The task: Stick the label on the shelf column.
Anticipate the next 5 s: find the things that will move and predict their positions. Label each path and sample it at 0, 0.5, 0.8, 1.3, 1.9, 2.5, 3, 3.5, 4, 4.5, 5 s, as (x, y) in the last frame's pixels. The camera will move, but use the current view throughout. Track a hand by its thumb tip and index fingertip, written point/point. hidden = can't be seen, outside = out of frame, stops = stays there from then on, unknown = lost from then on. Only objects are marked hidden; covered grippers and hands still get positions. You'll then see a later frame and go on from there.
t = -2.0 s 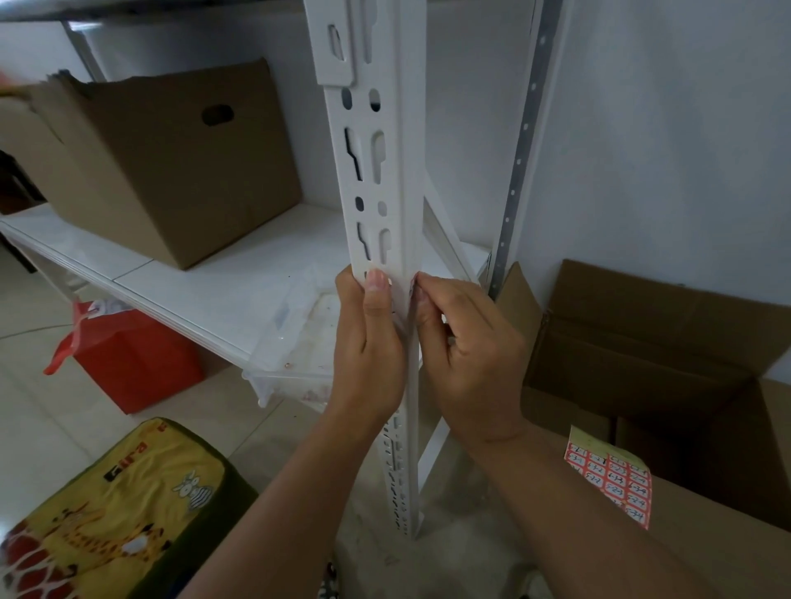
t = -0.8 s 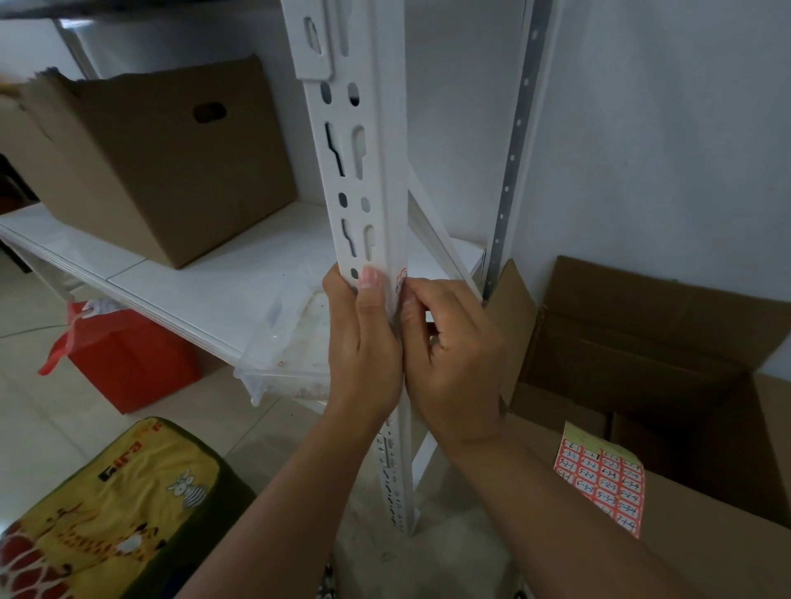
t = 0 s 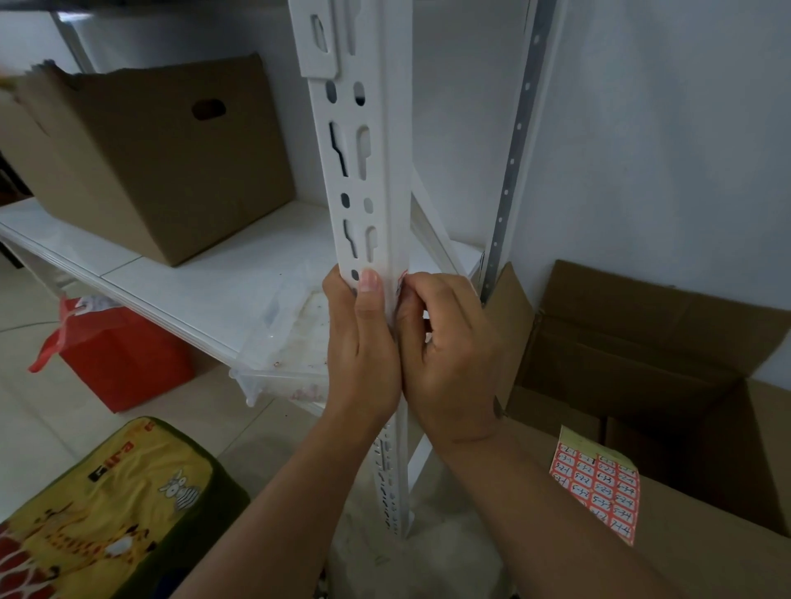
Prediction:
left hand: (369, 273)/(386, 273) (373, 274)/(385, 278) (373, 271)/(384, 277) (365, 280)/(379, 272) (370, 276)/(382, 269) (368, 275)/(380, 274) (358, 281)/(375, 266) (394, 302)/(355, 275) (423, 312)/(413, 302) (300, 269)/(314, 332) (308, 303)/(305, 337)
right hand: (407, 290)/(412, 279) (410, 289)/(414, 280) (414, 290)/(412, 281) (415, 288)/(416, 276) (409, 296)/(418, 280) (408, 307)/(413, 296) (405, 295)/(422, 282) (422, 312)/(437, 300) (462, 350)/(425, 321) (448, 314)/(421, 310) (419, 300)/(410, 274)

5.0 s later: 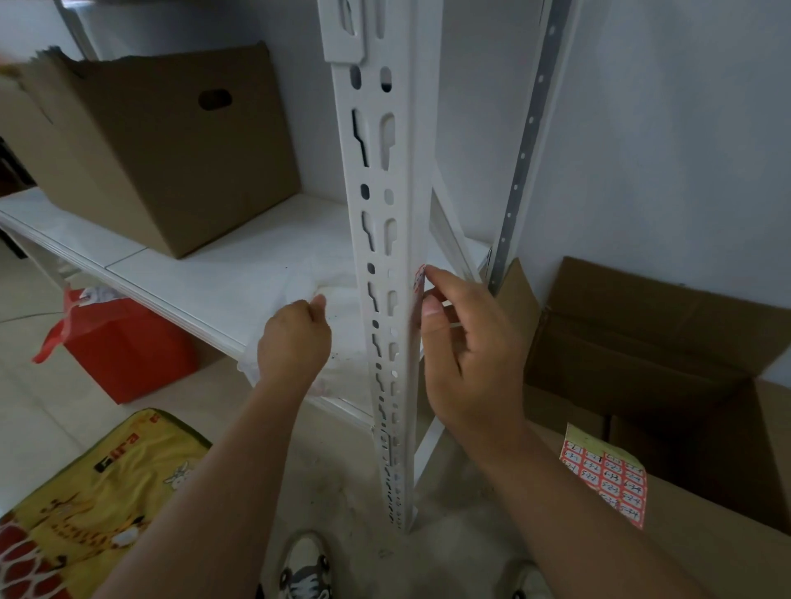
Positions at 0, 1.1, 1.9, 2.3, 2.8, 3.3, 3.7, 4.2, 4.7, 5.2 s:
left hand: (318, 297)/(314, 331) (413, 291)/(381, 241) (414, 291)/(356, 230) (412, 291)/(357, 233) (415, 292)/(358, 233) (414, 291)/(357, 234) (416, 292)/(357, 233) (416, 290)/(362, 232) (418, 290)/(364, 234) (412, 286)/(357, 235)
right hand: (436, 295)/(426, 268) (425, 283)/(399, 277) (425, 289)/(398, 275) (423, 289)/(399, 276) (423, 287)/(397, 279) (423, 284)/(401, 283) (423, 286)/(397, 284) (427, 284)/(411, 270) (425, 282)/(411, 269) (432, 276)/(415, 277)

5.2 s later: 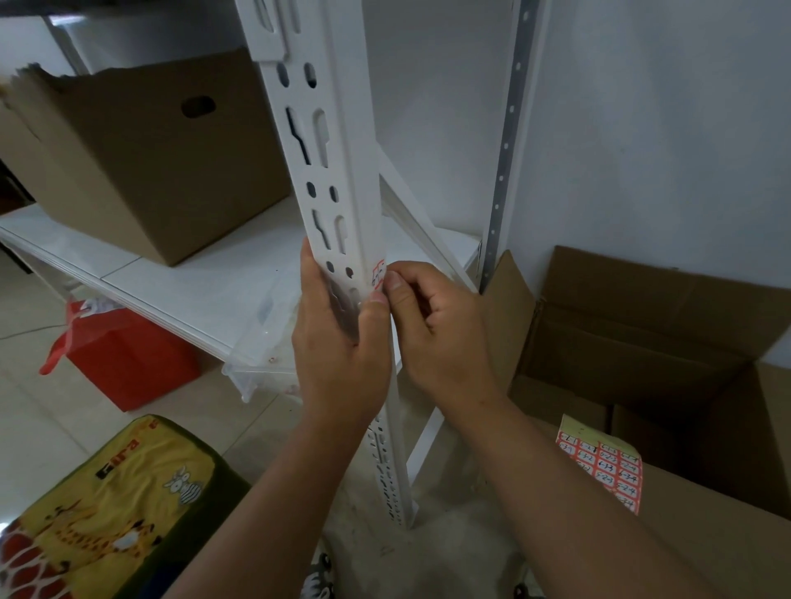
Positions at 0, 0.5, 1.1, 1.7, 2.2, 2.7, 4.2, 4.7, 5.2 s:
left hand: (373, 282)/(319, 234) (379, 282)/(318, 232) (365, 288)/(330, 238) (362, 287)/(336, 239) (363, 287)/(339, 238) (388, 304)/(371, 273) (355, 289)/(370, 282) (261, 265)/(281, 314) (289, 284)/(293, 260)
right hand: (394, 272)/(379, 273) (391, 272)/(379, 270) (390, 279)/(382, 273) (391, 271)/(383, 267) (390, 281)/(393, 289) (417, 294)/(393, 288) (422, 299)/(359, 297) (434, 287)/(395, 279) (399, 287)/(394, 255)

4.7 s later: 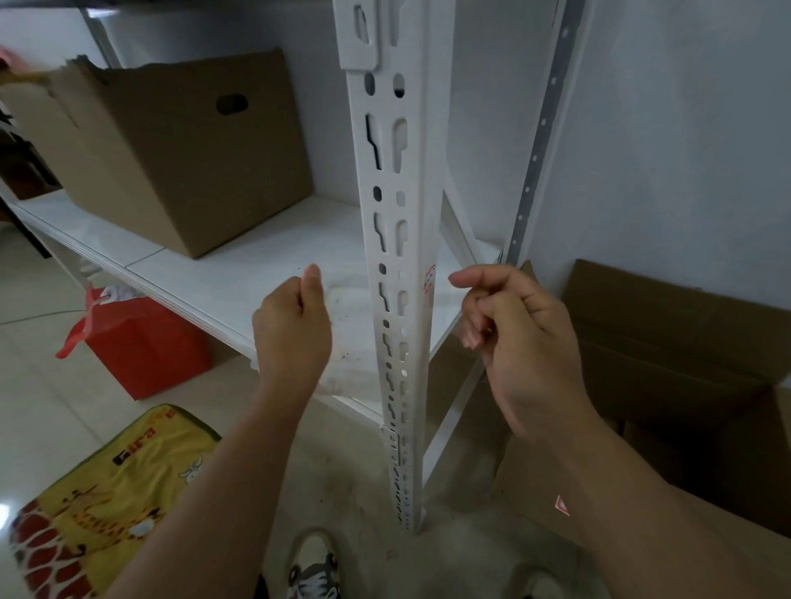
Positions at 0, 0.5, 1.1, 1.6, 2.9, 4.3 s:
left hand: (306, 264)/(320, 312) (327, 284)/(332, 260) (427, 269)/(385, 220) (433, 274)/(369, 213) (432, 271)/(369, 226) (438, 270)/(383, 224)
right hand: (480, 294)/(448, 285) (447, 293)/(446, 261) (433, 276)/(393, 283) (450, 283)/(413, 289) (464, 278)/(397, 288) (514, 273)/(466, 239)

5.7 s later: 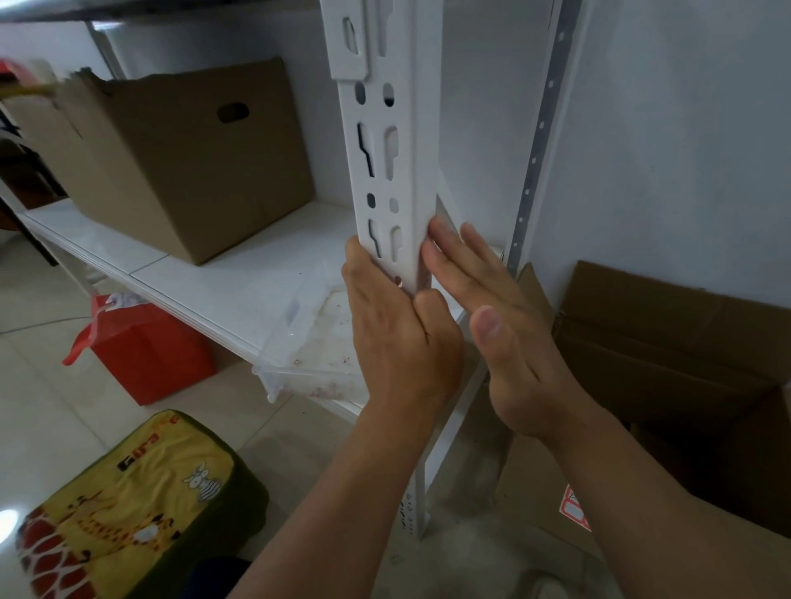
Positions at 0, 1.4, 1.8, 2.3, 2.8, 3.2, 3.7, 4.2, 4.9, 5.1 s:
left hand: (426, 271)/(370, 225) (424, 314)/(411, 305) (442, 329)/(425, 322) (435, 324)/(436, 304) (447, 333)/(449, 313) (419, 323)/(421, 330) (318, 297)/(315, 321) (321, 291)/(332, 278) (371, 269)/(388, 234) (380, 268)/(394, 232)
right hand: (472, 287)/(433, 234) (434, 328)/(433, 291) (453, 312)/(434, 337) (457, 310)/(433, 332) (452, 328)/(421, 332) (448, 322)/(408, 348) (485, 292)/(465, 348) (463, 301)/(432, 336) (443, 292)/(437, 270) (442, 290)/(436, 272)

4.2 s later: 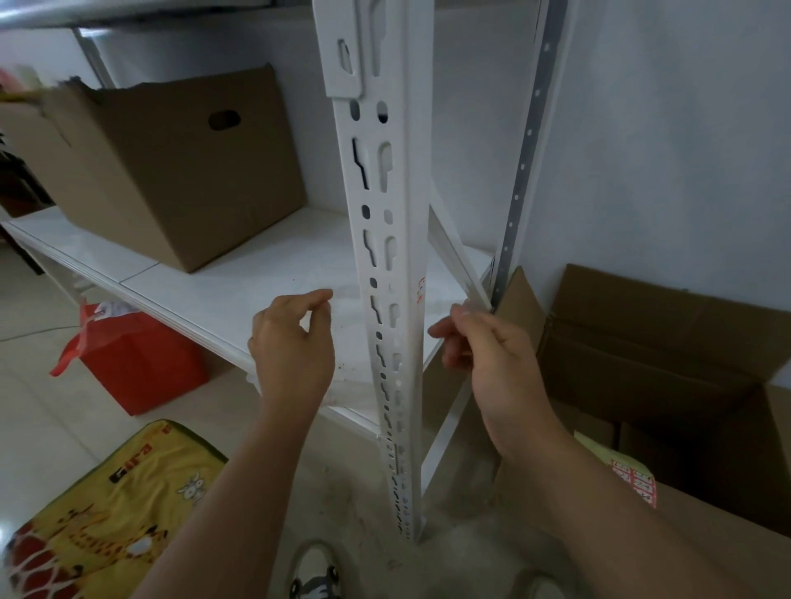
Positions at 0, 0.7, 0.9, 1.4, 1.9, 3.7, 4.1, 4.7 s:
left hand: (317, 299)/(327, 285) (367, 278)/(382, 243) (376, 277)/(389, 241) (377, 277)/(384, 239) (371, 279)/(380, 246) (362, 284)/(386, 265) (390, 304)/(402, 272) (357, 274)/(398, 253)
right hand: (457, 307)/(427, 342) (438, 300)/(432, 277) (436, 297)/(430, 279) (434, 300)/(427, 293) (434, 299)/(430, 281) (429, 310)/(422, 305) (435, 302)/(427, 285) (434, 297)/(422, 289)

